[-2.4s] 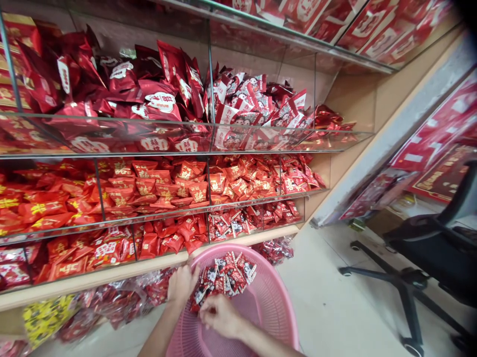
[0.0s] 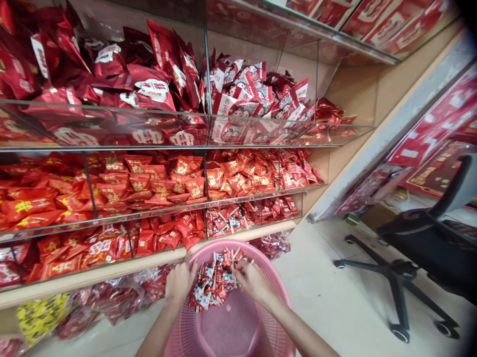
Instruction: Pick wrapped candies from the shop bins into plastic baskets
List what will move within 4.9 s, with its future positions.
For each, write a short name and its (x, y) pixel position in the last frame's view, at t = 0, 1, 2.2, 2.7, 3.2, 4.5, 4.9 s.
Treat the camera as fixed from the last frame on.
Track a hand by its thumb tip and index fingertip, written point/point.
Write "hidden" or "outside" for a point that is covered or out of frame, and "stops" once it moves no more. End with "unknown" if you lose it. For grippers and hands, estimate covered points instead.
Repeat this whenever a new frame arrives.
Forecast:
red and white wrapped candy: hidden hidden (237, 222) (230, 287) (231, 316) hidden hidden
left hand: (195, 262)/(188, 254) (195, 262)/(187, 251) (193, 262)/(188, 252) (224, 271)/(228, 272) (223, 309)/(226, 309) unknown
right hand: (235, 270)/(236, 276) (222, 298)/(220, 295) (239, 226)/(238, 230) (244, 292)/(243, 301) (244, 303)/(245, 318) (245, 300)/(240, 293) (240, 223)/(239, 222)

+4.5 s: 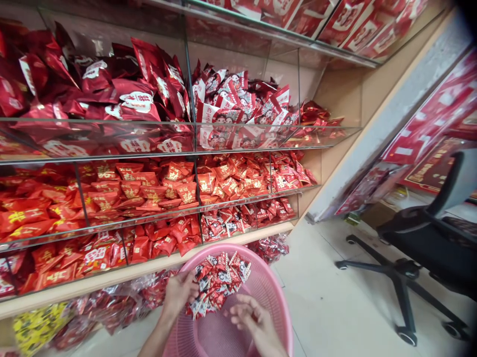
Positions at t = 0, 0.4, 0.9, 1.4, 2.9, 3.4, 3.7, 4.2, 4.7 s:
red and white wrapped candy: hidden hidden (228, 218) (242, 232) (233, 276) (231, 279) (226, 282) hidden hidden
right hand: (239, 305)/(235, 298) (235, 227)/(234, 226) (235, 215)/(230, 215) (252, 225)/(248, 225) (235, 267)/(241, 272) (235, 265)/(240, 269) (230, 268)/(236, 272) (243, 238)/(245, 243) (235, 210)/(235, 213)

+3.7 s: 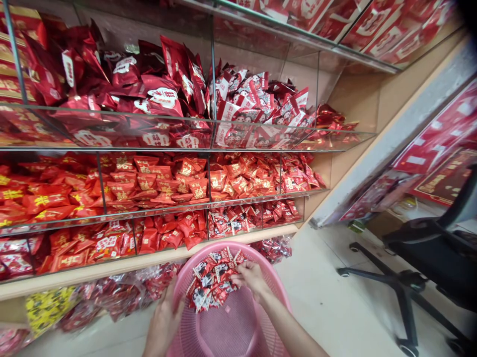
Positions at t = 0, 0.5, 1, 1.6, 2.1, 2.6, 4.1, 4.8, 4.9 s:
red and white wrapped candy: hidden hidden (239, 216) (241, 243) (201, 303) hidden hidden hidden hidden
red candy with striped ends: hidden hidden hidden hidden hidden hidden (236, 238) (231, 269) (228, 288)
left hand: (182, 294)/(176, 275) (182, 295)/(177, 275) (181, 296)/(174, 276) (181, 296)/(176, 276) (181, 295)/(176, 276) (183, 296)/(177, 277) (219, 277)/(219, 269) (226, 283)/(223, 303) (226, 289)/(223, 309)
right hand: (235, 265)/(240, 269) (249, 236)/(250, 242) (241, 209)/(241, 212) (249, 258)/(245, 255) (209, 310)/(206, 307) unknown

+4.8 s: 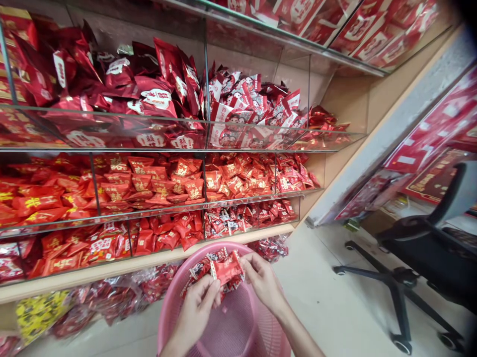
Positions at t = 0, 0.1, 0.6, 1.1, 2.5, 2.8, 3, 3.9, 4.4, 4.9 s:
red candy with striped ends: (227, 269) (224, 288) (227, 296) hidden hidden hidden hidden hidden hidden hidden
red and white wrapped candy: hidden hidden hidden hidden hidden (240, 220) (241, 221) (243, 227) (217, 258) hidden
left hand: (222, 283)/(219, 302) (222, 289)/(219, 309) (217, 291)/(218, 297) (182, 278)/(183, 285) (179, 292)/(175, 283) (179, 293)/(177, 285) (180, 294)/(178, 285) (181, 293)/(180, 285) (180, 298)/(180, 289) (180, 299)/(180, 290)
right hand: (246, 260)/(242, 263) (249, 270)/(242, 260) (237, 304)/(229, 296) (247, 263)/(246, 270) unknown

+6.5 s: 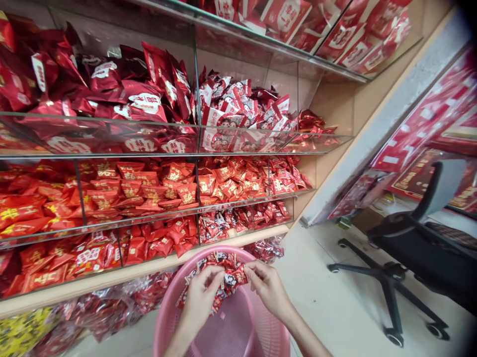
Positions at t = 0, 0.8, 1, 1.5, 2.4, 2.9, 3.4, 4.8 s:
red and white wrapped candy: (234, 277) (238, 300) (233, 314) (230, 306) hidden hidden hidden hidden
left hand: (224, 275)/(226, 273) (223, 298)/(224, 308) (221, 310)/(222, 320) (227, 318)/(226, 333) (188, 292)/(187, 290) (186, 293)/(188, 291) (183, 300)/(180, 294) unknown
right hand: (246, 268)/(243, 276) (249, 283)/(249, 294) (246, 298)/(247, 310) (245, 298)/(245, 314) (249, 302)/(247, 316) (246, 301)/(244, 315) (240, 304)/(241, 319) (267, 282)/(264, 266)

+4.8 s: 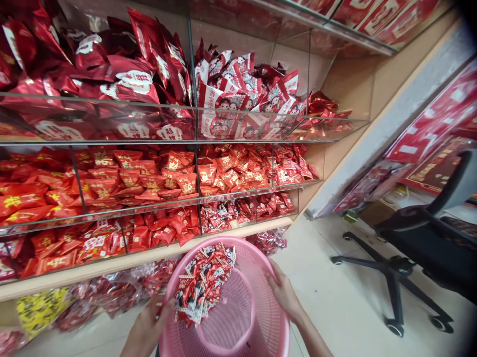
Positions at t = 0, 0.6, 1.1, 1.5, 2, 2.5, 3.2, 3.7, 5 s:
pink plastic basket: (226, 309) (221, 308) (219, 296) (222, 295) (219, 298) (221, 288) (222, 291) (219, 305) (222, 295)
small red wrapped candy: hidden hidden hidden hidden hidden hidden (282, 173) hidden (221, 272)
right hand: (267, 271)/(265, 256) (257, 261)/(253, 248) (248, 255)/(242, 243) (242, 252)/(236, 240) (240, 251)/(237, 242) (247, 242)/(244, 239) (275, 177)/(285, 164) unknown

